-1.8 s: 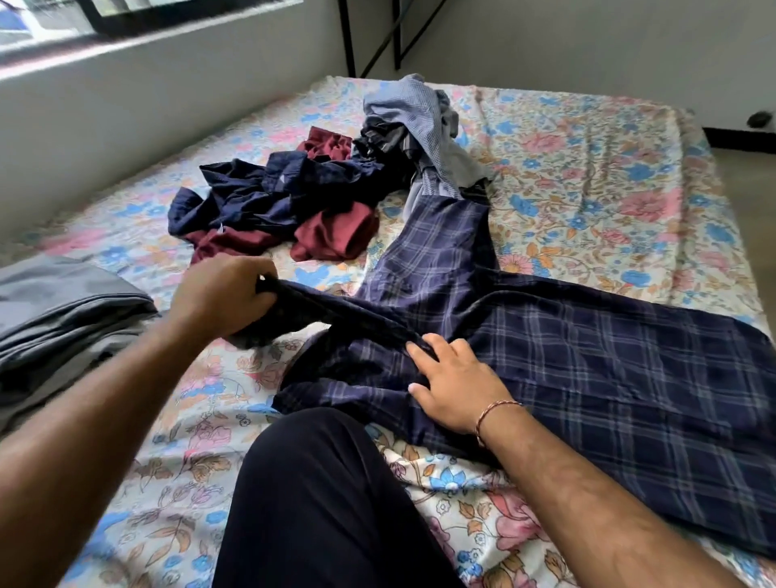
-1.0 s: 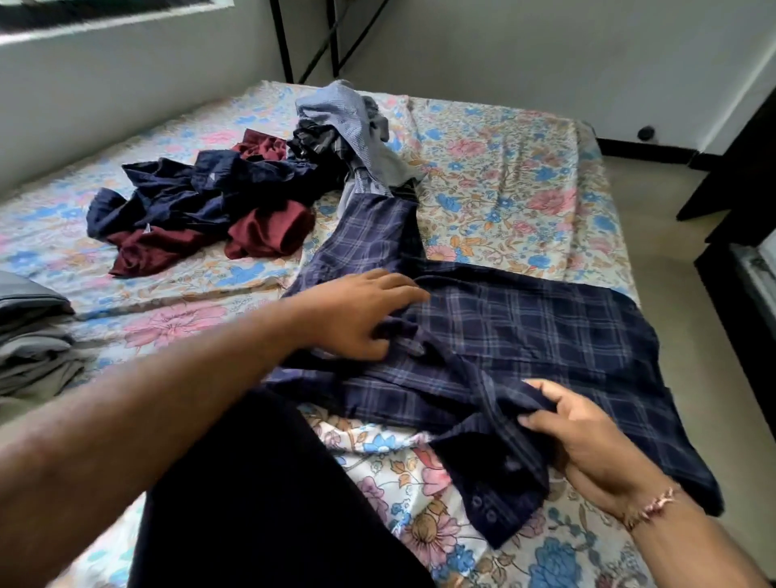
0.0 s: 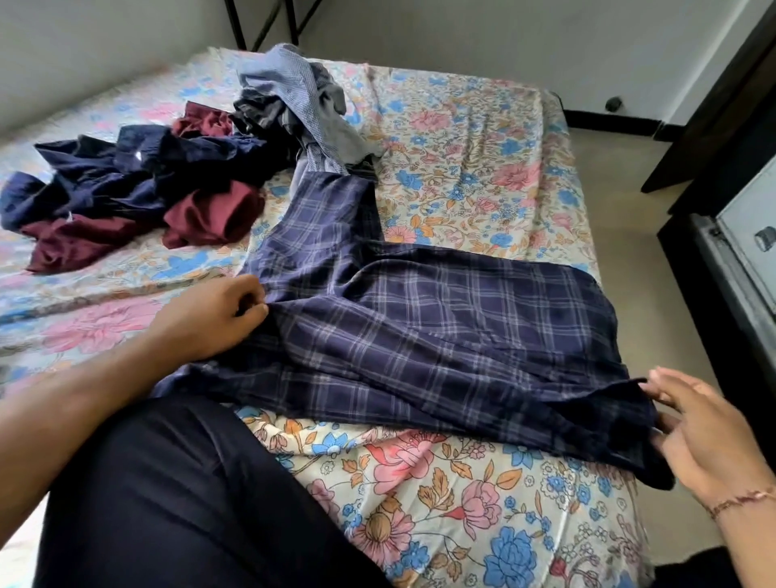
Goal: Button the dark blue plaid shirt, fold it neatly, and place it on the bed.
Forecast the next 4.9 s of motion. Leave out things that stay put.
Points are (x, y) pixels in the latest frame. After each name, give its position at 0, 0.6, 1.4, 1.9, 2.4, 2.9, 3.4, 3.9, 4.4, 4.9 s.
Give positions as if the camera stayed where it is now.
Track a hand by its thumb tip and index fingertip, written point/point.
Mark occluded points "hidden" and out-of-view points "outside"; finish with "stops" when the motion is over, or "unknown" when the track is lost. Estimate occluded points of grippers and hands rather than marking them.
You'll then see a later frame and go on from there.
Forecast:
dark blue plaid shirt: (418, 333) (412, 341) (407, 340) (427, 347) (414, 338) (411, 359) (389, 351) (391, 352) (401, 354) (368, 341)
left hand: (266, 316)/(260, 309) (226, 341)/(250, 299) (282, 290)/(284, 295) (368, 251)/(380, 242) (289, 261)/(290, 245) (300, 330)/(295, 334) (565, 389)/(564, 334) (627, 405)/(600, 350) (372, 289)/(370, 271) (238, 262)/(231, 269)
right hand: (646, 377)/(655, 385) (599, 400)/(601, 372) (592, 335)/(600, 303) (544, 277)/(540, 263) (614, 281)/(599, 268) (639, 385)/(629, 374) (584, 331)/(596, 340) (652, 351)/(654, 351) (444, 320)/(444, 291) (377, 269)/(379, 268)

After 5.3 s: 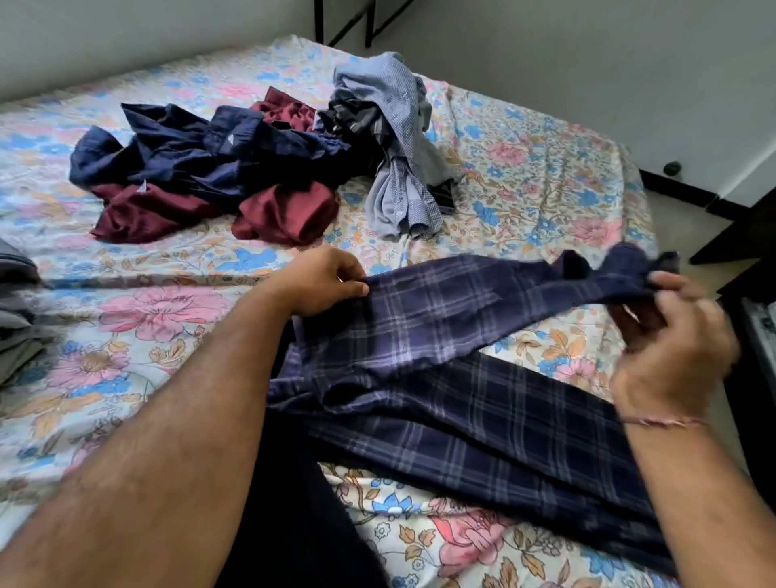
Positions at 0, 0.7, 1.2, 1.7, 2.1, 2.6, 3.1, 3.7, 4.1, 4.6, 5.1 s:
dark blue plaid shirt: (455, 400) (462, 418) (452, 411) (477, 420) (489, 418) (417, 398) (448, 405) (474, 422) (456, 409) (401, 399) (529, 423)
left hand: (367, 288)/(362, 287) (474, 450)/(486, 366) (633, 520)/(619, 427) (723, 522)/(707, 468) (696, 465)/(690, 454) (580, 472)/(590, 464) (628, 513)/(562, 450) (627, 467)/(582, 403) (544, 388)/(566, 381) (476, 377)/(466, 354) (477, 375)/(470, 330)
right hand: (657, 289)/(657, 280) (706, 471)/(703, 462) (708, 493)/(721, 493) (762, 464)/(756, 459) (772, 456)/(731, 422) (691, 407)/(661, 338) (589, 446)/(619, 416) (684, 452)/(707, 422) (636, 446)/(652, 379) (559, 427)/(578, 416) (656, 432)/(655, 425)

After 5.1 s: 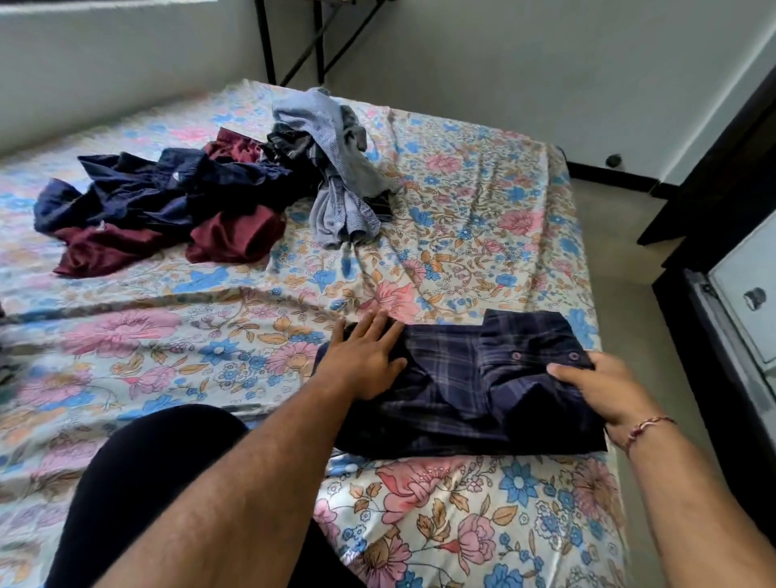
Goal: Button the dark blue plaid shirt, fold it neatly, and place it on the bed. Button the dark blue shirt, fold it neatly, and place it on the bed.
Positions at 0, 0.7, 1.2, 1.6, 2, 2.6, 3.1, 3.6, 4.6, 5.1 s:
dark blue plaid shirt: (455, 388) (372, 381) (382, 282) (390, 330) (317, 267) outside outside outside hidden hidden
plain dark blue shirt: (164, 192) (164, 192) (164, 192) (164, 192) (164, 192) (164, 192) (164, 192) (164, 192) (170, 194) (208, 214)
left hand: (404, 351)/(399, 315) (333, 291)/(340, 297) (343, 275)/(382, 285) (369, 343)/(367, 342) (255, 287)/(266, 264) outside outside outside (183, 243)/(170, 227) (185, 211)/(220, 214)
right hand: (552, 377)/(553, 371) (402, 336)/(411, 317) (379, 318)/(374, 284) (397, 388)/(390, 351) (350, 272)/(348, 266) outside outside outside (204, 204)/(203, 197) (213, 247)/(244, 254)

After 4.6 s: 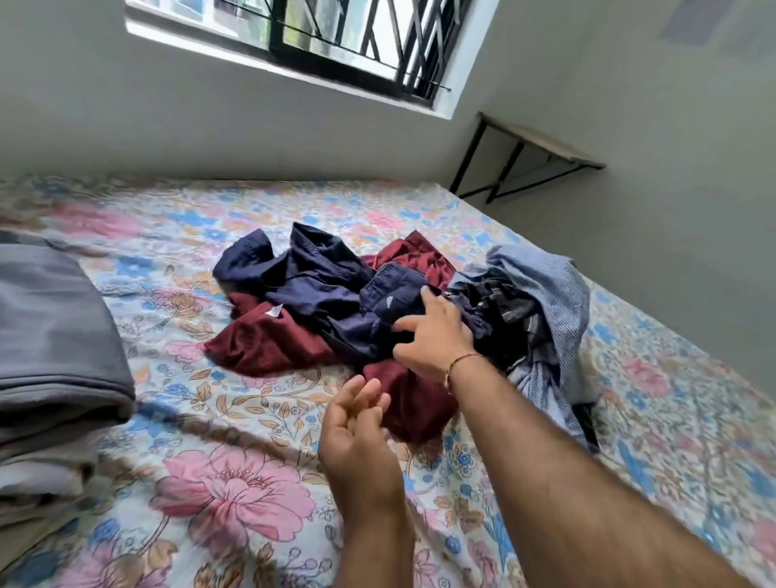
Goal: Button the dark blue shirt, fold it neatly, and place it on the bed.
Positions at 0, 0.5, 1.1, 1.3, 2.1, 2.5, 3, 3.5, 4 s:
plain dark blue shirt: (352, 293) (401, 363) (456, 438) (454, 500) outside hidden hidden hidden hidden
left hand: (371, 414)/(367, 384) (399, 379)/(425, 386) outside/(556, 546) outside/(457, 568) unknown
right hand: (399, 346)/(397, 331) (446, 506)/(482, 537) (562, 578)/(556, 523) outside unknown

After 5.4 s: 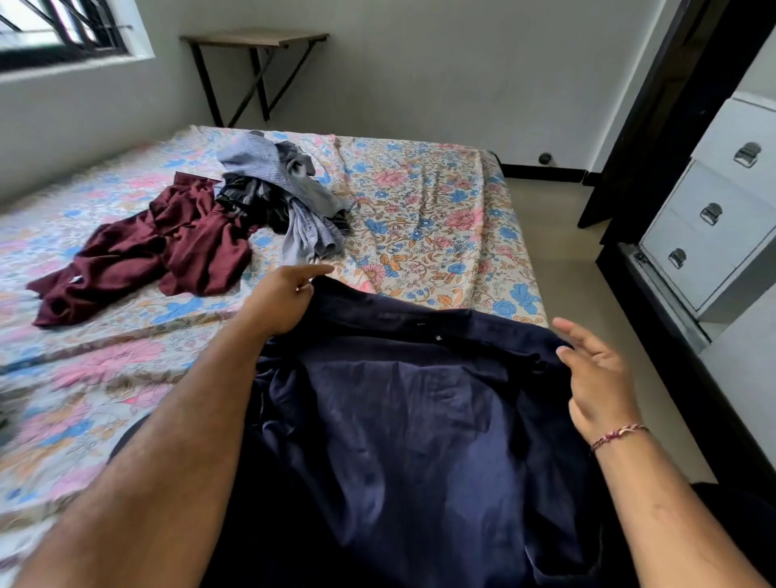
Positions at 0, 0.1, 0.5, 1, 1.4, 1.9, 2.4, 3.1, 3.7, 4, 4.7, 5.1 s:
plain dark blue shirt: (418, 443) (418, 453) (413, 448) (427, 437) (431, 460) (428, 459) (382, 408) (354, 415) (349, 422) stops
left hand: (304, 288)/(332, 269) (303, 289)/(328, 268) (307, 297)/(317, 281) (331, 281)/(322, 291) (321, 288)/(317, 290) (353, 305)/(357, 306) (440, 387)/(447, 375) (441, 383)/(440, 386) (432, 387)/(436, 394) (428, 386)/(437, 392) (429, 383)/(437, 393) (435, 395)/(443, 405)
right hand: (555, 354)/(553, 326) (555, 356)/(551, 331) (560, 349)/(557, 340) (570, 344)/(563, 342) (558, 343)/(566, 350) (548, 344)/(552, 348) (464, 394)/(468, 389) (450, 395)/(454, 385) (445, 401)/(443, 385) (444, 401)/(438, 387) (441, 398)/(442, 381) (447, 399)/(443, 383)

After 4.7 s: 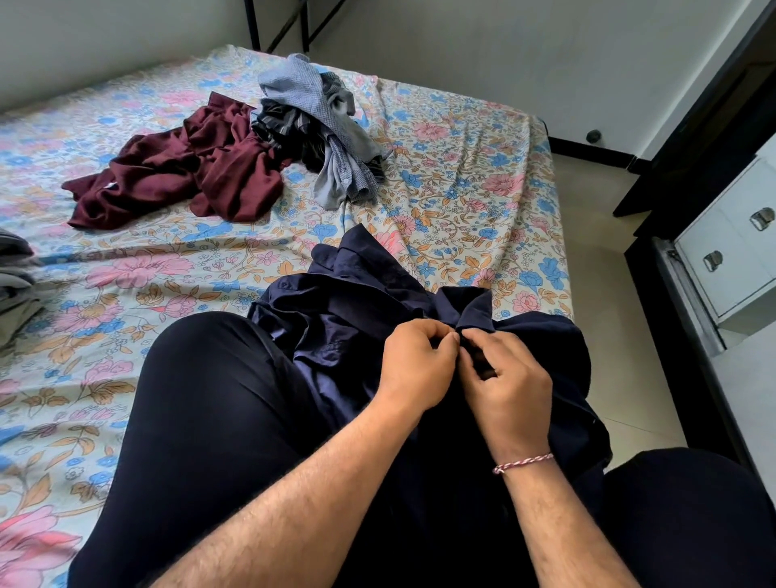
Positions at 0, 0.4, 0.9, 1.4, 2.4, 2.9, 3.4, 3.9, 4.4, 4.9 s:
plain dark blue shirt: (378, 361) (376, 360) (379, 351) (437, 411) (440, 357) (452, 370) (452, 375) (423, 337) (451, 390) (456, 386)
left hand: (454, 333)/(462, 343) (459, 344)/(466, 354) (459, 308)/(457, 318) (445, 295)/(438, 292) (444, 269)/(460, 257) (458, 254)/(459, 245) (448, 332)/(468, 337) (483, 357)/(485, 368) (467, 354)/(464, 348) (451, 338)/(448, 319)
right hand: (465, 348)/(469, 332) (470, 351)/(469, 335) (470, 352)/(476, 331) (510, 326)/(513, 324) (529, 322)/(534, 331) (540, 317)/(543, 328) (491, 348)/(489, 347) (479, 347)/(483, 352) (474, 358)/(478, 355) (491, 348)/(497, 350)

